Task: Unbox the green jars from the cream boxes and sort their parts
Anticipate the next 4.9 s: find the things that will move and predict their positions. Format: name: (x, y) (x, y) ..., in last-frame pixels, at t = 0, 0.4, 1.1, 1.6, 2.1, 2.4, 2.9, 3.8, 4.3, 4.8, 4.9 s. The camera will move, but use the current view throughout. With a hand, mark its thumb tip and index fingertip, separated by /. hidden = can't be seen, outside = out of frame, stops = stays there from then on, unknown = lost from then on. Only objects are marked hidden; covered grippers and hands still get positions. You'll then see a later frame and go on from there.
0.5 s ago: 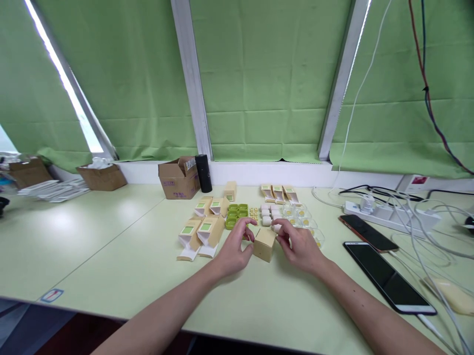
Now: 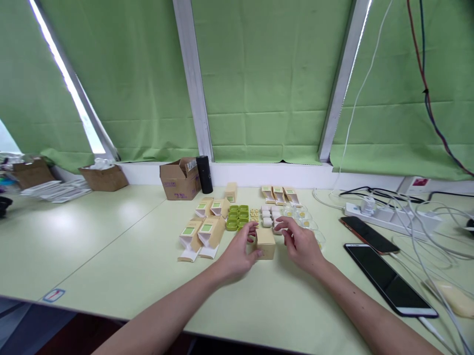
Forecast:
small cream cardboard box: (265, 244) (265, 240) (259, 219) (257, 226) (260, 227) (260, 229) (261, 230) (261, 226) stops
left hand: (262, 252)/(259, 226) (266, 249)/(260, 228) (257, 228)/(261, 220) (255, 237)/(264, 233) (256, 236)/(264, 229) (255, 239)/(262, 228) (257, 240)/(259, 226) (256, 240)/(259, 215) (254, 237)/(254, 213) (253, 239)/(258, 215) (255, 240)/(261, 217)
right hand: (285, 232)/(277, 222) (285, 222)/(281, 213) (270, 231)/(268, 220) (269, 241)/(264, 231) (269, 241)/(266, 228) (268, 239)/(266, 227) (275, 230)/(272, 219) (286, 229)/(268, 217) (277, 233)/(267, 225) (272, 233)/(265, 228) (269, 233)/(265, 230)

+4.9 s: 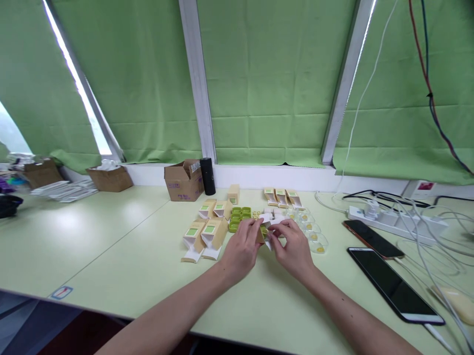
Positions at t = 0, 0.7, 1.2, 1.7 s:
small cream cardboard box: (261, 229) (261, 229) (258, 227) (246, 214)
green jar in clear plastic holder: (264, 232) (267, 229) (273, 227) (284, 227)
left hand: (257, 242)/(263, 219) (257, 239)/(263, 217) (254, 237)/(258, 214) (248, 224)/(241, 203)
right hand: (272, 235)/(268, 232) (274, 226)/(274, 230) (283, 218)/(284, 223) (289, 215)/(291, 220)

